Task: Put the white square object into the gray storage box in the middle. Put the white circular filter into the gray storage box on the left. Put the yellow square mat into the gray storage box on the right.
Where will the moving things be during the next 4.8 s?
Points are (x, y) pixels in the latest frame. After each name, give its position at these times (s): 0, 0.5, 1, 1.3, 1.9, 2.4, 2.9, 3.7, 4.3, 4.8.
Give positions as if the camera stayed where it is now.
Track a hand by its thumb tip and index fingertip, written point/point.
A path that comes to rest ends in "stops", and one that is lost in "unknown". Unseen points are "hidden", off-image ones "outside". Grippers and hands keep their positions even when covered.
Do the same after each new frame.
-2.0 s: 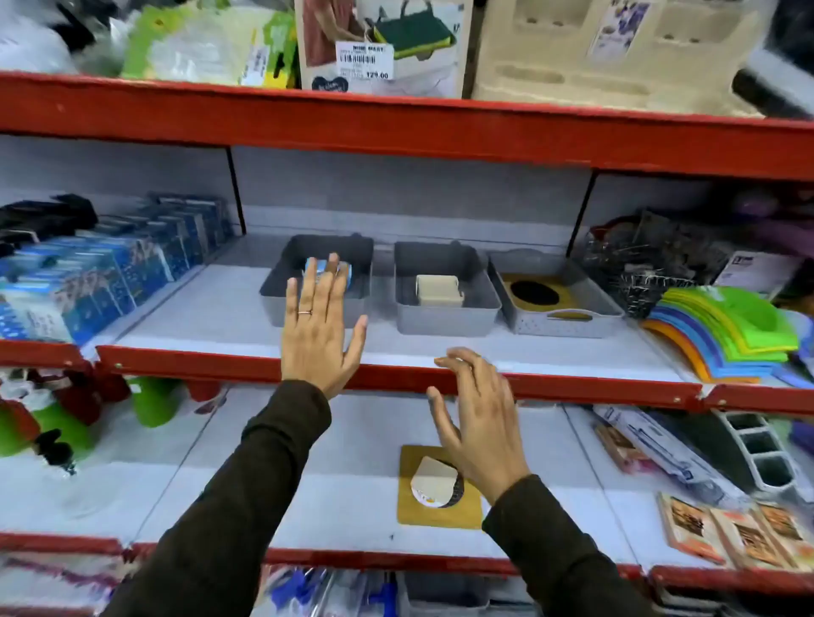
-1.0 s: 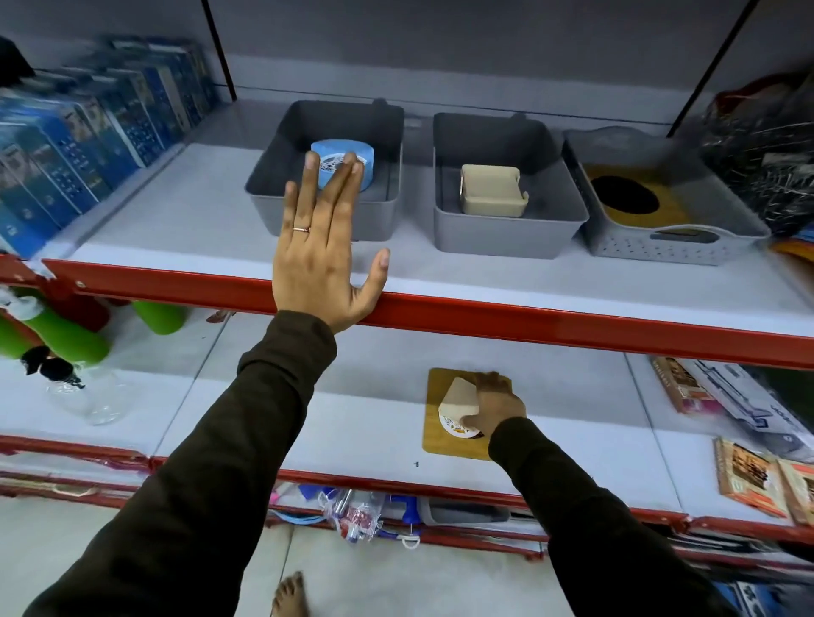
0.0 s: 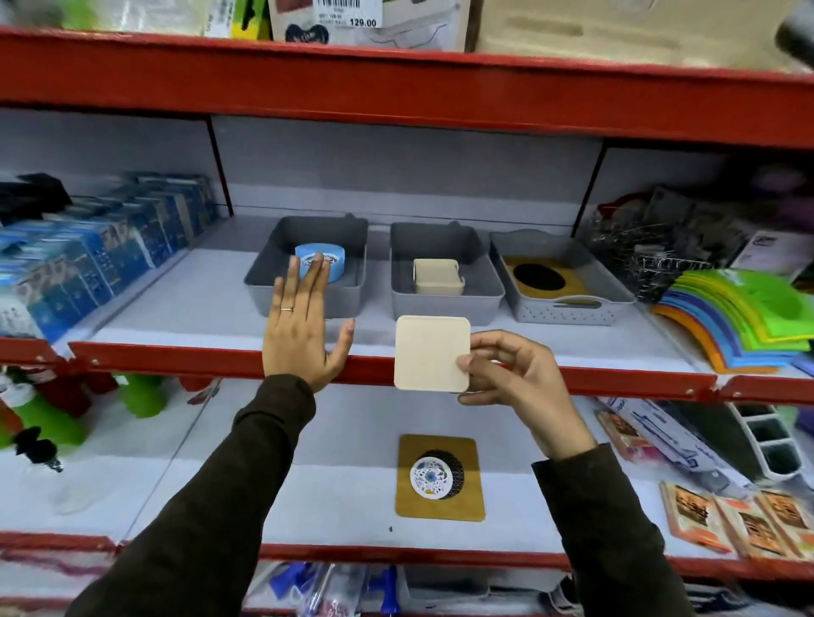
white square coaster: (431, 354) (451, 249) (439, 272) stops
white patterned circular filter: (431, 477) (431, 477) (431, 477) (431, 477) (428, 475) (393, 452) (424, 347) (331, 250) (321, 258) (321, 258)
left hand: (351, 316)/(319, 266) (350, 312)/(319, 268) (346, 316)/(317, 265) (345, 316)/(317, 263) (341, 313)/(314, 261) (340, 319)/(314, 263) (342, 318)/(311, 261) (343, 319)/(310, 263) (357, 361)/(372, 326) (396, 481)/(389, 469)
right hand: (463, 361)/(460, 349) (465, 245)/(472, 234) (445, 246)/(452, 253) (409, 385)/(427, 403) (423, 488)/(442, 467) (414, 461)/(418, 440) (449, 361)/(455, 344) (337, 243)/(342, 242) (430, 314)/(422, 299) (476, 490)/(476, 483)

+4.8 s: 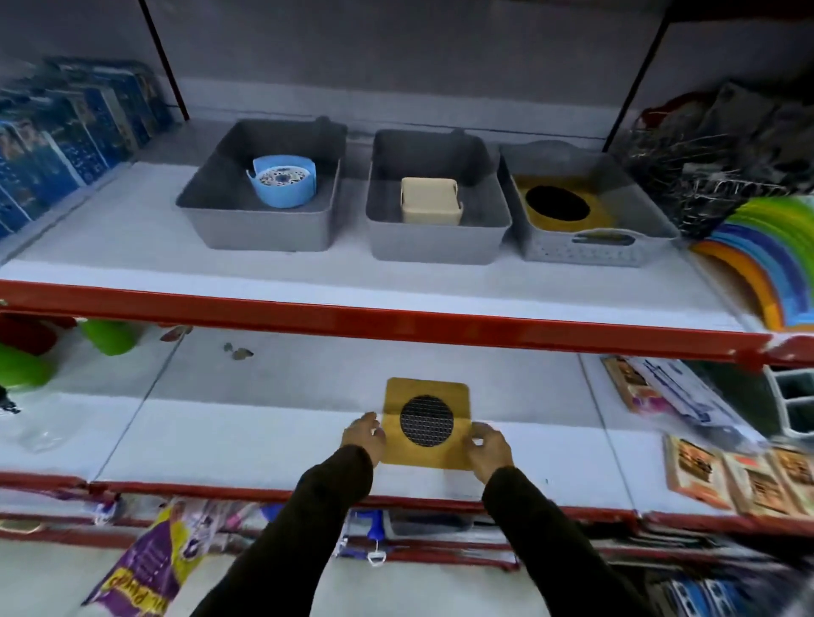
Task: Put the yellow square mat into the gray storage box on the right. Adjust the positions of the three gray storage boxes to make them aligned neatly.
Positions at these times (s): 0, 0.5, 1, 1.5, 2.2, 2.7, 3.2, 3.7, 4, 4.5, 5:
yellow square mat with black mesh circle: (426, 422) (426, 428) (421, 430) (454, 343) (606, 170) (583, 199) (550, 195) stops
left hand: (378, 430)/(373, 416) (377, 451)/(384, 436) (345, 471)/(343, 436) (347, 384)/(343, 341) (545, 179)/(537, 159) (544, 193)/(547, 185) (470, 146)/(462, 105) (284, 179)/(276, 157) (262, 187)/(264, 165) (241, 141)/(250, 158) (223, 128)/(252, 157)
right hand: (464, 441)/(466, 432) (464, 468)/(466, 445) (487, 484)/(497, 446) (547, 413)/(558, 358) (678, 200)/(670, 191) (641, 188)/(634, 192) (530, 148)/(544, 110) (344, 153)/(327, 130) (293, 180)/(290, 166) (282, 137)/(283, 138) (281, 124)/(293, 156)

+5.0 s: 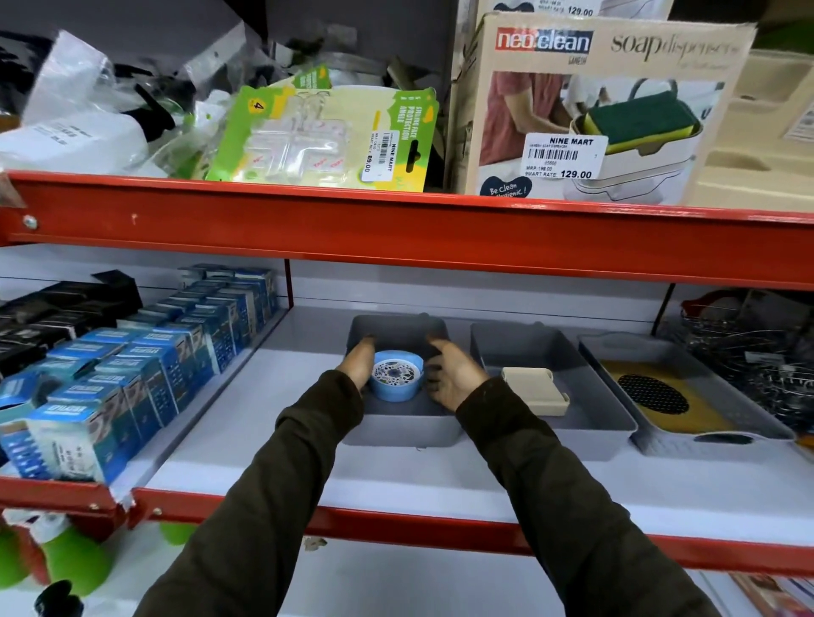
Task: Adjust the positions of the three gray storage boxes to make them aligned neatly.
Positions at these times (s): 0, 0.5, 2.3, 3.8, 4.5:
white square coaster: (534, 387) (537, 386) (553, 415) stops
yellow square mat with black mesh circle: (656, 396) (656, 396) (678, 395) (739, 461) (739, 461)
gray storage box: (399, 380) (399, 380) (399, 380) (399, 380) (416, 405)
gray storage box: (549, 388) (549, 388) (549, 388) (610, 452) (610, 457)
gray perforated storage box with handles: (675, 396) (675, 396) (675, 396) (800, 476) outside
left hand: (374, 342)/(390, 361) (520, 368)/(521, 354) (665, 415)/(642, 403) (716, 533)/(705, 516) (482, 515)/(483, 452)
right hand: (424, 339)/(419, 357) (563, 372)/(545, 360) (690, 407)/(673, 407) (785, 539)/(722, 508) (668, 543)/(614, 507)

